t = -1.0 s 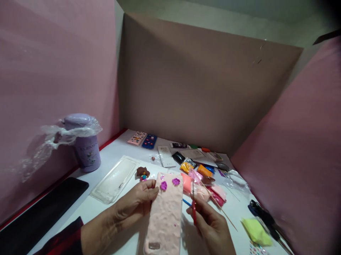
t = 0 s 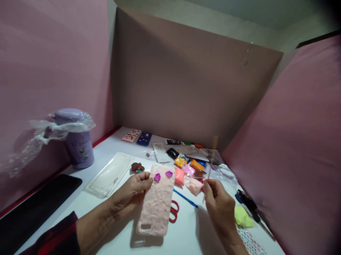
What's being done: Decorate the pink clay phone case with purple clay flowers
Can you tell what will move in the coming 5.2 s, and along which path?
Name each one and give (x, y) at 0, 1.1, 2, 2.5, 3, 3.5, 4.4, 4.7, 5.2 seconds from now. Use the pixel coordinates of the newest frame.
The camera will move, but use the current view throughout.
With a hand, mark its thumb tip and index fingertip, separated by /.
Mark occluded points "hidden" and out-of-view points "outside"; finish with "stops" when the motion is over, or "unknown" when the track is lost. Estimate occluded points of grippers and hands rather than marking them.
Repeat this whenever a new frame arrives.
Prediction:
pink clay phone case with purple flowers: (157, 200) (155, 211) (155, 211) (155, 211) (155, 212) (155, 211) (155, 211) (153, 213) (152, 217)
long wooden skewer: (207, 185) (199, 183) (206, 187) (206, 188) (206, 188) (206, 189) (207, 189) (208, 188) (211, 188)
left hand: (155, 179)/(156, 180) (159, 185)/(162, 185) (159, 185)/(159, 187) (159, 185)/(160, 186) (159, 185)/(159, 187) (159, 185)/(160, 185) (160, 185)/(159, 187) (161, 186)/(157, 189) (161, 190)/(158, 194)
right hand: (205, 185)/(202, 186) (187, 186)/(189, 190) (188, 188)/(188, 190) (189, 189)/(189, 192) (188, 189)/(189, 190) (187, 189)/(187, 192) (188, 189)/(189, 194) (193, 188)/(192, 191) (192, 189)/(191, 195)

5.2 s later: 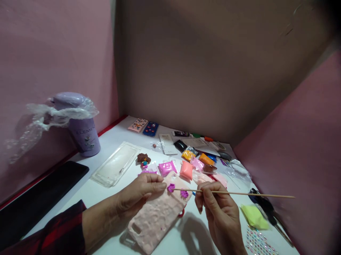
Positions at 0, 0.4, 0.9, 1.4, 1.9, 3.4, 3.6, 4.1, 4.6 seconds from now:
long wooden skewer: (234, 193) (235, 193) (235, 193) (238, 198) (240, 201) (248, 215) (241, 219) (233, 218) (231, 218)
right hand: (205, 188)/(204, 195) (206, 189)/(204, 197) (206, 189)/(204, 195) (207, 193)/(205, 198) (203, 193)/(202, 197) (203, 199)/(201, 205) (202, 202)/(200, 206) (201, 203)/(199, 206) (203, 205)/(202, 207)

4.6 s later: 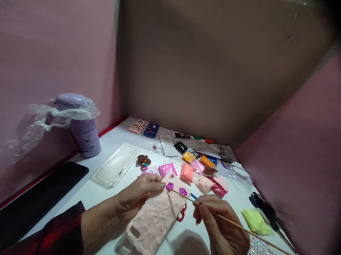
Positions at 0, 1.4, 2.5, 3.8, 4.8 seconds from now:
pink clay phone case with purple flowers: (157, 216) (156, 217) (155, 219) (153, 227) (153, 226)
long wooden skewer: (232, 222) (230, 223) (251, 220) (241, 203) (242, 202)
left hand: (167, 184)/(164, 188) (167, 187)/(166, 188) (169, 189)/(167, 191) (170, 193)/(167, 199) (170, 193)/(165, 198)
right hand: (204, 208)/(202, 211) (202, 208)/(200, 209) (211, 205)/(207, 207) (209, 198)/(204, 203) (211, 198)/(205, 203)

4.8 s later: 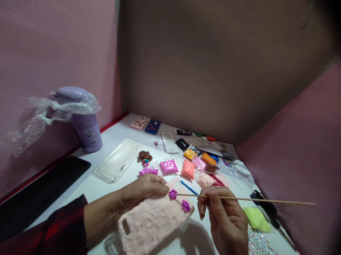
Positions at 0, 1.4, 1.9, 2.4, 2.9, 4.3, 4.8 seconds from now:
long wooden skewer: (246, 199) (244, 199) (245, 199) (246, 200) (246, 200) (258, 208) (258, 209)

